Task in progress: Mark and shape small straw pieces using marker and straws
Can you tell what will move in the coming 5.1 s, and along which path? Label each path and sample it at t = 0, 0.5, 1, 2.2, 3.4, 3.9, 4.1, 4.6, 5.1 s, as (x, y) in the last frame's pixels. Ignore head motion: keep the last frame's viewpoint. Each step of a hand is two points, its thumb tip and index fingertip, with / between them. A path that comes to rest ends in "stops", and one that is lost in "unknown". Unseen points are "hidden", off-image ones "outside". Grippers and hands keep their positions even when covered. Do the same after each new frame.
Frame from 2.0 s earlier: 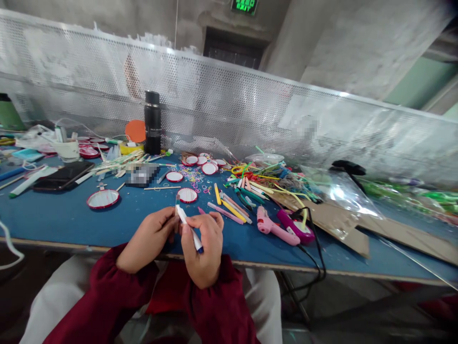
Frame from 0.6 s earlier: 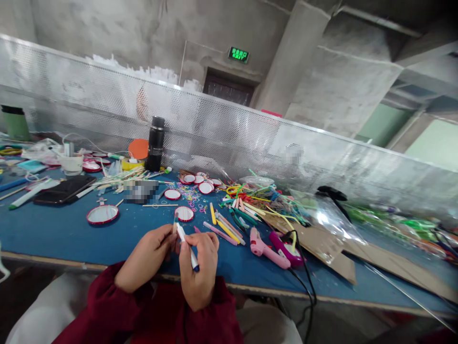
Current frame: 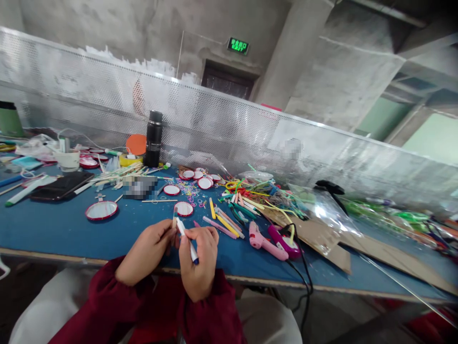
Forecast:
white marker with blue end: (188, 241) (189, 241) (191, 239) (191, 238) (189, 240) (192, 241) (192, 241) (200, 241) (234, 241)
right hand: (188, 238)/(185, 238) (188, 237)/(185, 238) (189, 237)/(186, 236) (188, 236)/(185, 235) (187, 238)/(184, 238) (188, 237)/(185, 238) (188, 238)/(185, 238) (191, 239)/(186, 238) (232, 246)/(226, 241)

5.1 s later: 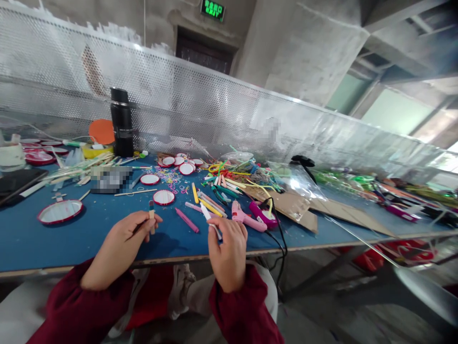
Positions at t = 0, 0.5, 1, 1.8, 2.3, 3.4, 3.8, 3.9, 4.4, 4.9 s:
white marker with blue end: (211, 223) (203, 221) stops
yellow marker: (211, 208) (211, 208) (205, 204) (211, 192) (152, 247) (164, 232) stops
left hand: (156, 218)/(159, 222) (158, 219)/(158, 227) (158, 220)/(160, 227) (156, 219)/(158, 227) (158, 220)/(151, 234) stops
right hand: (214, 226)/(208, 223) (208, 223)/(207, 224) (211, 204)/(211, 206) (215, 198)/(216, 199) (157, 252)/(154, 241) (165, 225)/(164, 227) (162, 225)/(163, 231) (162, 225)/(162, 231) (165, 224)/(165, 230) (166, 225)/(165, 231)

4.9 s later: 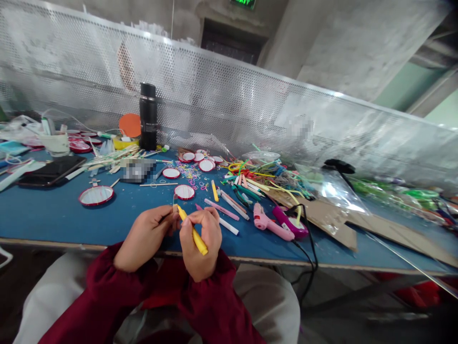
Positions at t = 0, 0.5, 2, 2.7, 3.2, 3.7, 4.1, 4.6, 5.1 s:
yellow marker: (192, 229) (191, 230) (190, 229) (189, 229) (219, 217) (260, 173) (246, 181) hidden hidden
right hand: (190, 221)/(189, 227) (189, 221)/(188, 227) (186, 220)/(185, 227) (187, 221)/(186, 227) (209, 210)/(209, 211) (258, 176)/(261, 171) (257, 179)/(257, 181) (238, 197)/(240, 199) (233, 202)/(237, 202)

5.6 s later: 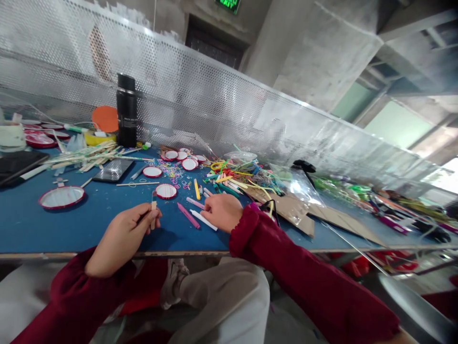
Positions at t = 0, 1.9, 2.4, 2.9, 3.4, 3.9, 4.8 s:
small flat straw piece with dark tip: (154, 204) (152, 203) (150, 202) (146, 198) (146, 199) (138, 205) (127, 208)
light pink marker: (200, 205) (200, 205) (200, 205) (200, 205) (202, 206) (166, 232) (160, 219)
left hand: (159, 211)/(158, 223) (157, 207)/(159, 220) (155, 205)/(157, 221) (149, 203)/(154, 210) (149, 203)/(154, 210) (153, 210)/(141, 222) (147, 208)/(146, 212)

